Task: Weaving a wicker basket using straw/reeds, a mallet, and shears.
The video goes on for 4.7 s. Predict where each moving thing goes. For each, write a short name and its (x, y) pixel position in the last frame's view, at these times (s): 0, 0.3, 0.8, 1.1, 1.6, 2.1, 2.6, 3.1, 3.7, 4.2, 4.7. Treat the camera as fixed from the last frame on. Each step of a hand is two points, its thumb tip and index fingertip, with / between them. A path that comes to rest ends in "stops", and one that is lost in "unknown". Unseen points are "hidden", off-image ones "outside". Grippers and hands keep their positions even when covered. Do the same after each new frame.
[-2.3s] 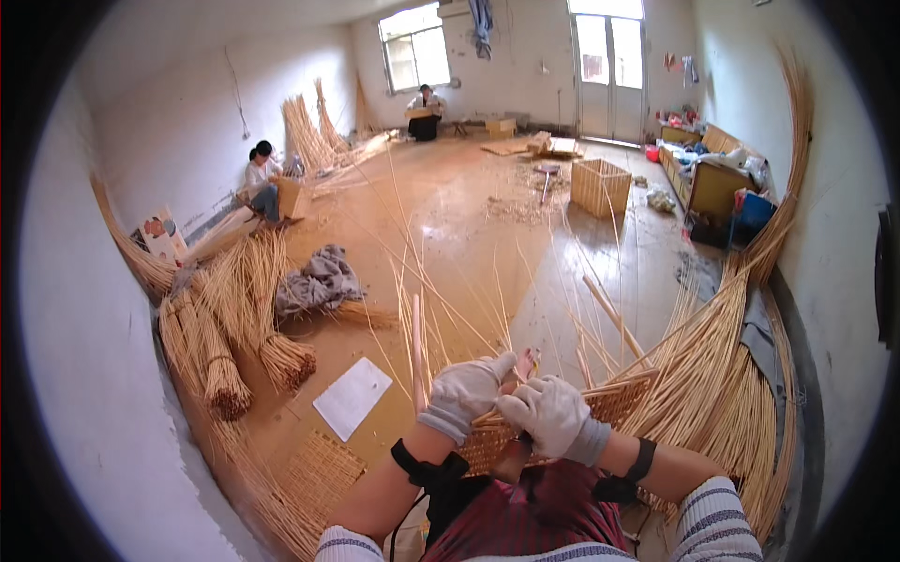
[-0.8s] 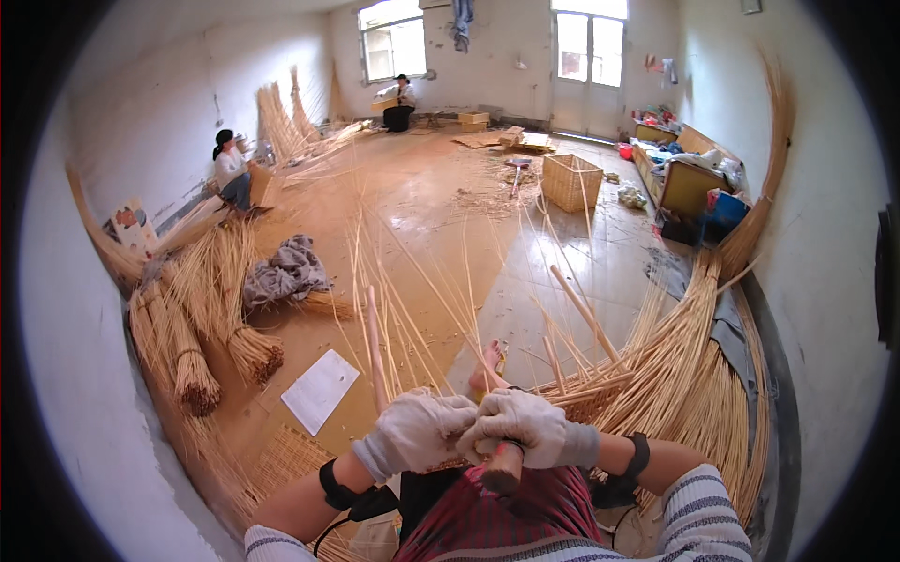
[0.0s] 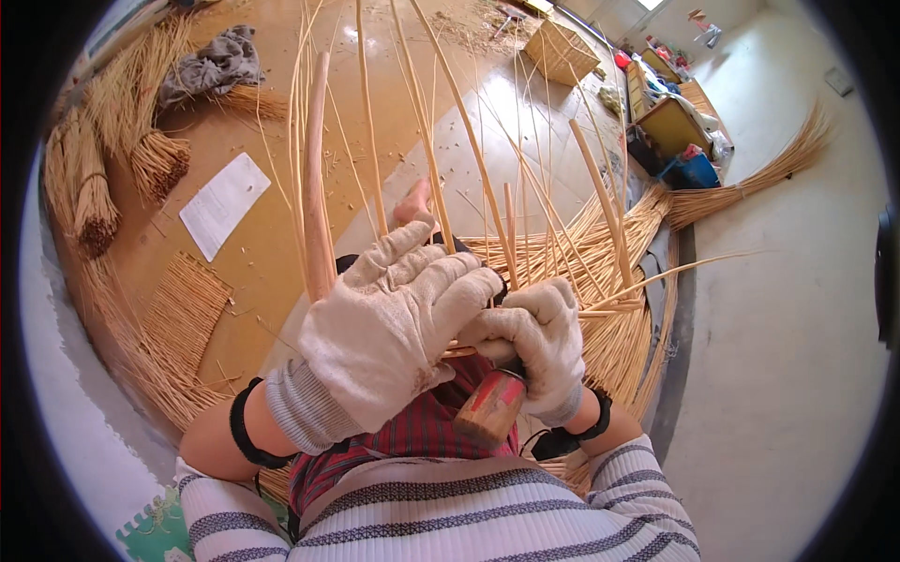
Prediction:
unfinished wicker basket with upright stakes: (471, 316) (469, 316) (466, 293) (454, 299) (479, 280) (460, 283) (468, 289) (483, 349) (475, 364) (465, 359) (457, 356)
wooden-headed mallet: (492, 405) (491, 404) (484, 334) (528, 318) (591, 281) (762, 332) (491, 249) (467, 257) (499, 253) (469, 280) (469, 246)
left hand: (458, 361)/(487, 283) (462, 356)/(480, 284) (453, 307)/(489, 236) (456, 206)/(455, 190) (428, 184)/(461, 166) (392, 196)/(426, 164) (407, 197)/(439, 173) (244, 242)/(260, 228) (292, 181)/(301, 154) (307, 133)/(330, 170) (288, 127)/(318, 155)
right hand: (466, 358)/(469, 331) (471, 357)/(467, 334) (478, 302)/(470, 279) (540, 274)/(535, 208) (583, 283)/(579, 255) (696, 322)/(683, 286) (550, 298)/(545, 281) (515, 319)/(518, 319) (530, 331)/(526, 321) (505, 344)/(511, 334) (508, 322)/(515, 312)

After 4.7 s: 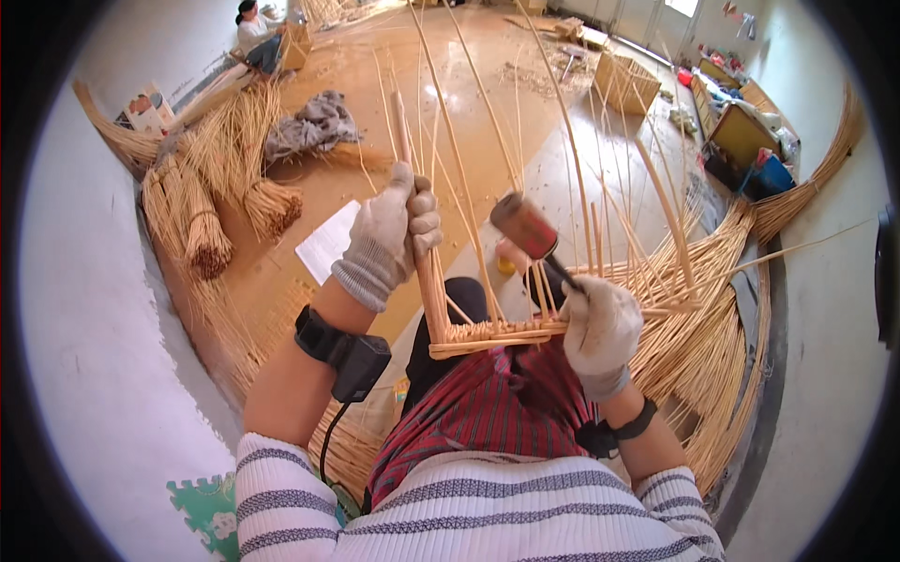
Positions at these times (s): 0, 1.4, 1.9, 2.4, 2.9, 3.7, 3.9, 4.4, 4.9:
unfinished wicker basket with upright stakes: (532, 326) (549, 302) (571, 291) (589, 243) (554, 213) (587, 328) (563, 335) (496, 232) (476, 242)
wooden-headed mallet: (534, 237) (603, 205) (687, 219) (722, 183) (666, 147) (545, 391) (543, 411) (574, 340) hidden
left hand: (399, 165)/(422, 183) (409, 182)/(410, 190) (414, 298)/(415, 296) (476, 360)/(474, 357) (356, 261)/(354, 260) (418, 335)/(445, 341) (407, 347)/(428, 348) (407, 271)/(434, 260) (404, 296)/(424, 282)
right hand: (571, 297)/(575, 287) (638, 267)/(639, 248) (693, 272)/(691, 269) (726, 230)/(718, 240) (689, 203)/(685, 203) (588, 397)/(596, 390) (571, 423)/(575, 410) (563, 372)/(552, 367) (535, 312)/(538, 311)

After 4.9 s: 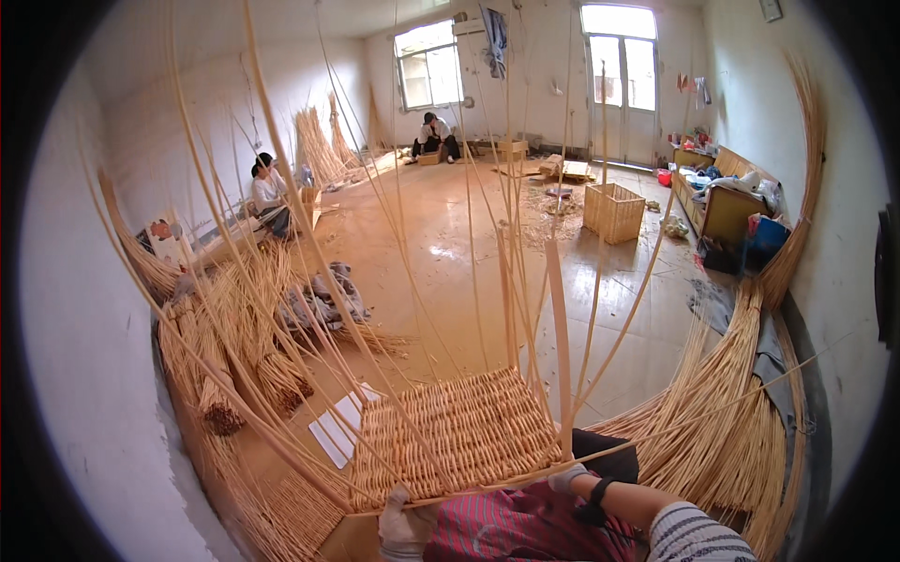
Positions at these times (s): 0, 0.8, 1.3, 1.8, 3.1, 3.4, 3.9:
unfinished wicker basket with upright stakes: (456, 438) (468, 451) (477, 486) (474, 490) (478, 481) stops
wooden-headed mallet: hidden hidden (651, 439) (626, 449) (619, 458) (617, 454) (623, 446)
left hand: (389, 490)/(409, 475) (410, 499)/(433, 488) (446, 516)/(459, 507) (447, 519)/(457, 514) (441, 503)/(469, 514) (449, 502)/(474, 510) (346, 505)/(378, 483)
right hand: (540, 479)/(545, 476) (577, 429)/(579, 428) (644, 444)/(636, 448) (615, 459)/(607, 467) (611, 467)/(604, 476) (615, 464)/(609, 473) (623, 454)/(615, 462)

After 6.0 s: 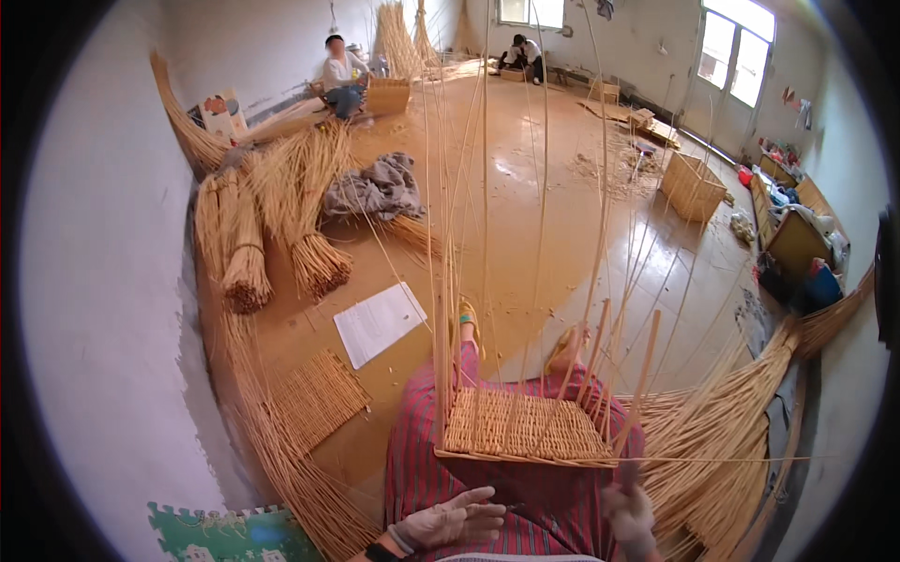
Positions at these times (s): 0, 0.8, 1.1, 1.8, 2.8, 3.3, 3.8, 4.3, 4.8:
wooden-headed mallet: (629, 478) (509, 445) (505, 484) (396, 531) (498, 496) (497, 493) (493, 493) hidden hidden
left hand: (456, 508)/(492, 493) (450, 483)/(472, 479) (480, 484)/(494, 482) outside (500, 479)/(511, 476) (494, 458)/(505, 462) (485, 436)/(493, 433) (479, 446)/(484, 433) unknown
right hand: (613, 490)/(608, 488) (511, 465)/(507, 463) (509, 497)/(503, 499) (406, 531)/(393, 517) (499, 490)/(492, 489) (496, 497)/(492, 498) (496, 498)/(493, 500) (469, 502)/(466, 494) (469, 521)/(466, 518)

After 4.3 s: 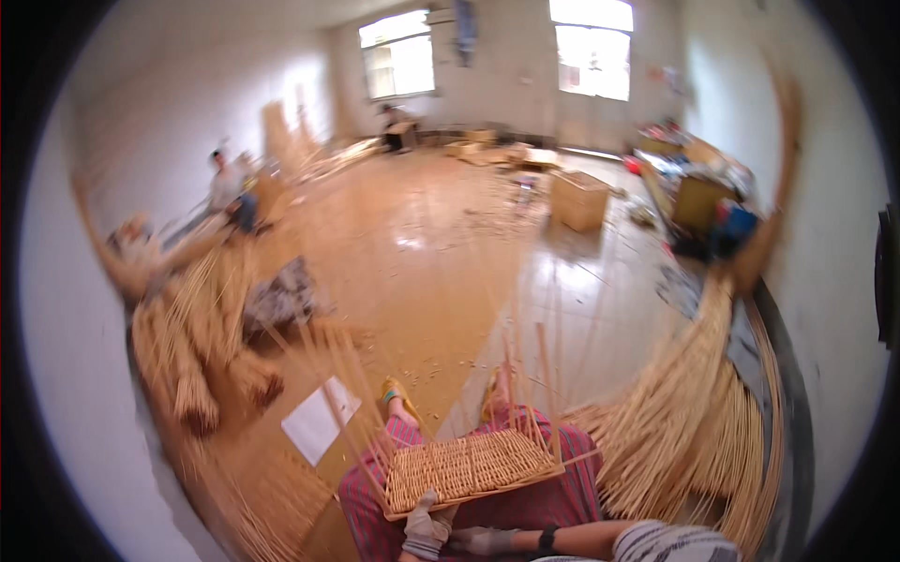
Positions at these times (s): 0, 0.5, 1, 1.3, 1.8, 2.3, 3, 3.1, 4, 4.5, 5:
right hand: (448, 545)/(444, 539) (457, 561)/(454, 560) (465, 548)/(456, 545) (470, 546)/(465, 547) (466, 558)/outside (461, 561)/outside outside outside (464, 560)/(461, 561) (467, 560)/(460, 555) (467, 560)/outside

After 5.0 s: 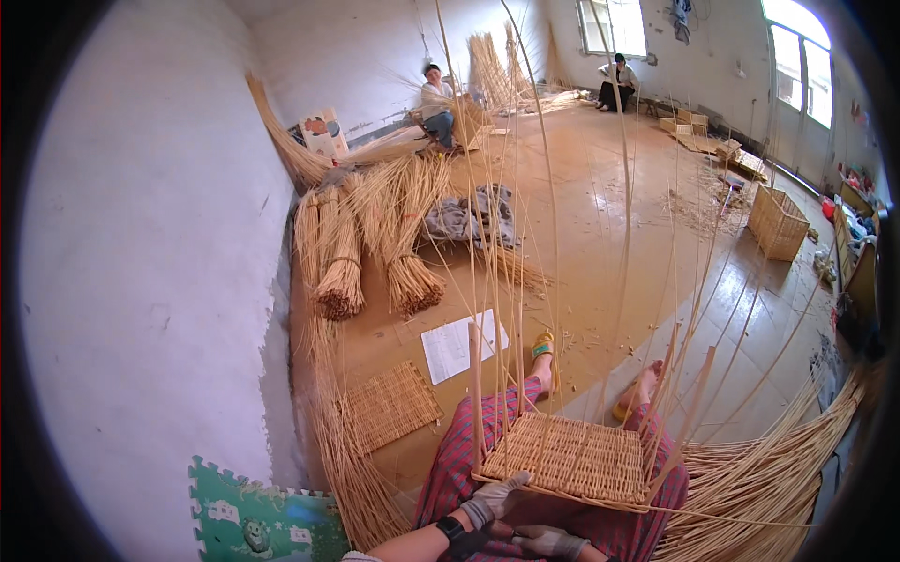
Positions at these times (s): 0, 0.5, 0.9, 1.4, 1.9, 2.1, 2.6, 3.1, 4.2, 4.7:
wooden-headed mallet: (503, 531) (504, 533) (507, 530) (506, 529) (502, 528) (501, 528) (498, 527) (505, 527) (521, 533) (485, 534)
left hand: (523, 474)/(535, 477) (522, 476)/(532, 478) (527, 476)/(539, 483) (525, 472)/(535, 476) (516, 470)/(527, 471) (509, 469)/(512, 471) (515, 468)/(527, 472) (525, 475)/(536, 478) (531, 514)/(536, 501) (450, 472)/(482, 481)

